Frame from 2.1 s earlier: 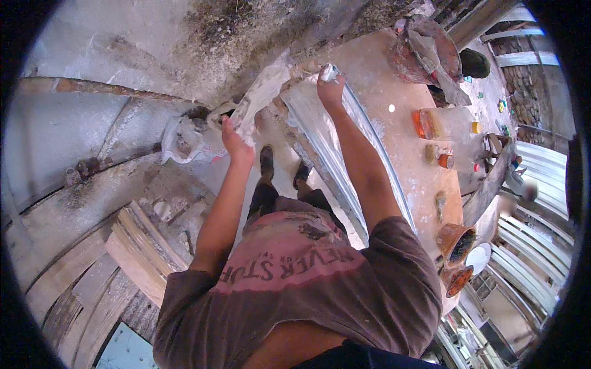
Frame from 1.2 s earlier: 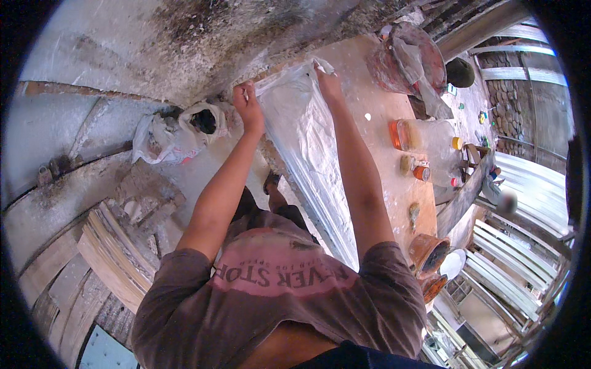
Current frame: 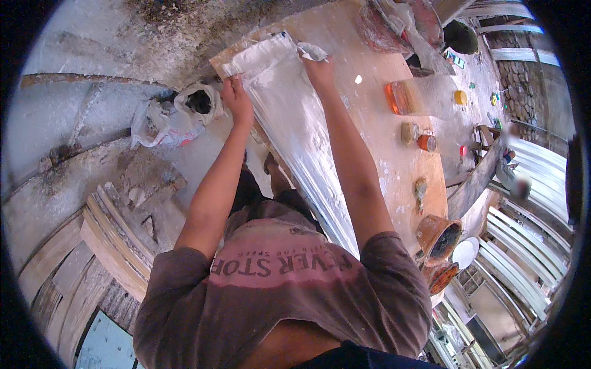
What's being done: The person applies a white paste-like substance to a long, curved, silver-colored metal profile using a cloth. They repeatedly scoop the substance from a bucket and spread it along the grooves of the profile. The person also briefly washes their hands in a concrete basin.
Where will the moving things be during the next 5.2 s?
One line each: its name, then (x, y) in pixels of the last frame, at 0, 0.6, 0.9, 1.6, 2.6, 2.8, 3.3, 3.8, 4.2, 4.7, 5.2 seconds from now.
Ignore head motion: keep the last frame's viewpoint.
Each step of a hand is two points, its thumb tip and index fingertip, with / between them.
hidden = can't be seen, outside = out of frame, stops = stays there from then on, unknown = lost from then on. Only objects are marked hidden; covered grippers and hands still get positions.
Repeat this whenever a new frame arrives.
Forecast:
plaster-coated flat profile scraper: (268, 65) (335, 162) (362, 213) (389, 276) (405, 314) (405, 317) (407, 325) (408, 332) (409, 337) (401, 331) (360, 340)
left hand: (237, 76)/(240, 79) (306, 176)/(310, 172) (339, 225)/(342, 220) (374, 287)/(375, 283) (395, 322)/(396, 319) (396, 326)/(396, 323) (399, 332)/(400, 330) (402, 335)/(402, 333) (404, 336)/(404, 335) (390, 337)/(392, 334) (353, 347)/(357, 341)
right hand: (301, 53)/(304, 49) (361, 150)/(363, 145) (385, 202)/(387, 196) (404, 268)/(407, 262) (414, 309)/(416, 306) (413, 311)/(415, 308) (413, 321)/(416, 318) (400, 322)/(400, 319) (398, 325)/(398, 322) (406, 330)/(405, 327) (409, 314)/(406, 311)

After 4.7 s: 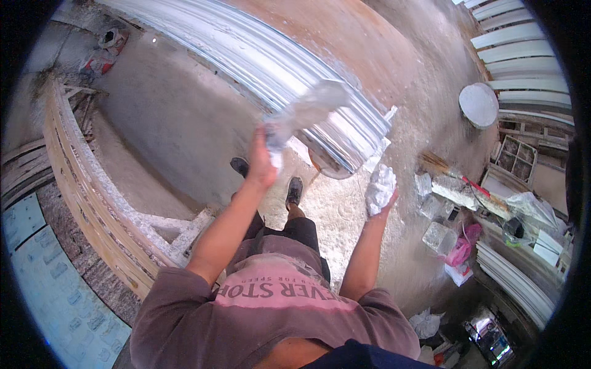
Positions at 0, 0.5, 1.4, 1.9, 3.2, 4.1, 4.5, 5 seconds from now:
plaster-coated flat profile scraper: (307, 110) (135, 103) (70, 93) (62, 75) (70, 28) outside hidden outside
left hand: (259, 125)/(275, 122) (128, 127)/(137, 116) (70, 103)/(75, 95) (61, 82)/(66, 76) (66, 33)/(71, 31) outside unknown
right hand: (395, 179)/(387, 169) (313, 71)/(307, 74) (146, 3)/(156, 5) outside outside unknown

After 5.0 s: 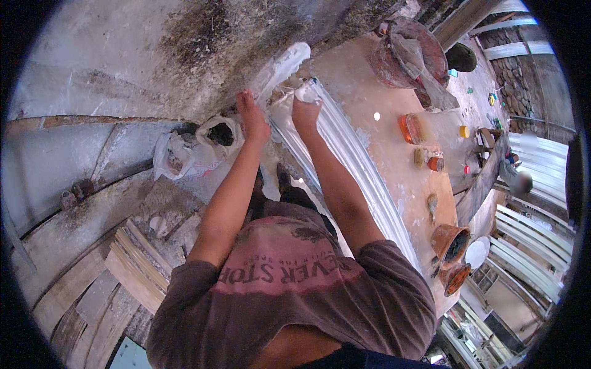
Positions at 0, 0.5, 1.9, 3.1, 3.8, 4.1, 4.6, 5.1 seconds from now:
plaster-coated flat profile scraper: (279, 72) (283, 80) (296, 93) (296, 94) (351, 172) (373, 210) (395, 256) (412, 290)
left hand: (245, 92)/(248, 91) (249, 98)/(255, 102) (269, 108)/(270, 108) (268, 108)/(269, 109) (326, 185)/(328, 181) (352, 222)/(352, 218) (379, 268)/(380, 264) (399, 299)/(399, 296)
right hand: (290, 93)/(292, 91) (304, 125)/(306, 118) (325, 79)/(326, 80) (326, 83)/(327, 80) (375, 155)/(375, 150) (395, 195)/(395, 190) (414, 244)/(414, 238) (425, 282)/(427, 277)

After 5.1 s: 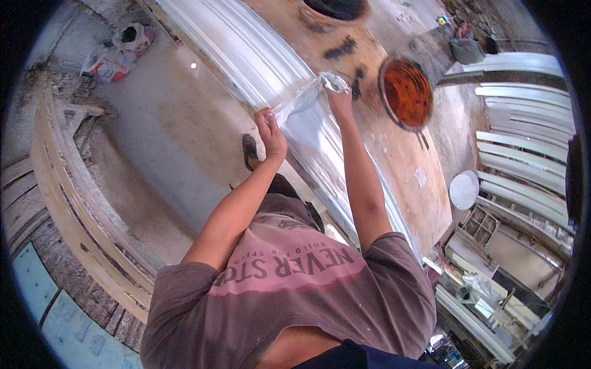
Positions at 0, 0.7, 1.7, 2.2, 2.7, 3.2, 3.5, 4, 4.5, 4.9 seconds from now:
plaster-coated flat profile scraper: (298, 99) (381, 214) (412, 275) (419, 291) (394, 267) (301, 268) (263, 247) (190, 147) (146, 43) outside
left hand: (269, 112)/(270, 110) (366, 228)/(365, 224) (403, 285)/(402, 282) (411, 291)/(409, 290) (376, 281)/(381, 274) (292, 285)/(302, 275) (257, 266)/(267, 254) (183, 173)/(195, 158) (124, 68)/(137, 60) (133, 1)/outside
right hand: (321, 81)/(324, 78) (400, 200)/(400, 194) (417, 271)/(419, 265) (405, 284)/(403, 278) (402, 266)/(404, 263) (399, 209)/(392, 210) (364, 208)/(366, 203) (292, 124)/(291, 126) (226, 29)/(229, 31) outside

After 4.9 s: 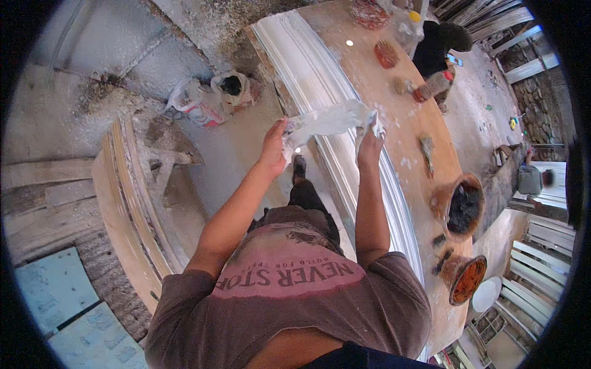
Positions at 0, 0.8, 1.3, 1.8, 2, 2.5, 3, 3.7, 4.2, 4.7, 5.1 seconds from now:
plaster-coated flat profile scraper: (328, 121) outside (261, 13) (269, 15) (268, 16) (275, 15) (276, 20) (275, 18) (259, 18) stops
left hand: (284, 120)/(298, 121) (270, 5)/(277, 9) (233, 24)/(237, 28) (243, 24)/(247, 28) (242, 24)/(247, 28) (250, 23)/(253, 24) (254, 25)/(255, 26) (251, 25)/(254, 26) (233, 29)/(238, 32) stops
right hand: (370, 120)/(366, 114) (285, 39)/(287, 42) (286, 14)/(288, 15) (277, 43)/(285, 42) (280, 38)/(289, 37) (299, 10)/(305, 7) (298, 15)/(300, 15) (296, 13)/(300, 12) (278, 35)/(284, 36) (288, 37)/(296, 36) (285, 39)/(293, 38)

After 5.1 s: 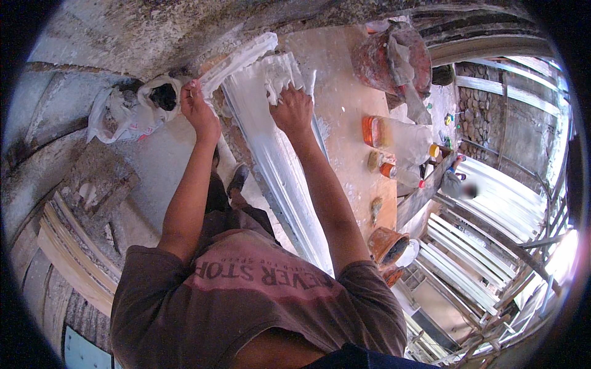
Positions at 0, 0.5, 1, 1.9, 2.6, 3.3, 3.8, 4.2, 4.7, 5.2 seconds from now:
plaster-coated flat profile scraper: (237, 61) (240, 63) (242, 65) (242, 63) (261, 56) (264, 60) (276, 92) (277, 95) (272, 83) (303, 171)
left hand: (193, 84)/(199, 87) (196, 85)/(200, 89) (198, 89)/(201, 90) (198, 87)/(203, 89) (225, 67)/(224, 69) (229, 67)/(230, 68) (245, 102)/(246, 102) (244, 102)/(245, 103) (237, 92)/(240, 92) (276, 184)/(278, 179)
right hand: (271, 99)/(281, 96) (272, 94)/(280, 87) (271, 92)/(281, 88) (269, 97)/(277, 91) (296, 50)/(297, 44) (298, 53)/(300, 48) (311, 84)/(313, 78) (312, 89)/(314, 84) (307, 77)/(309, 70) (330, 159)/(332, 153)

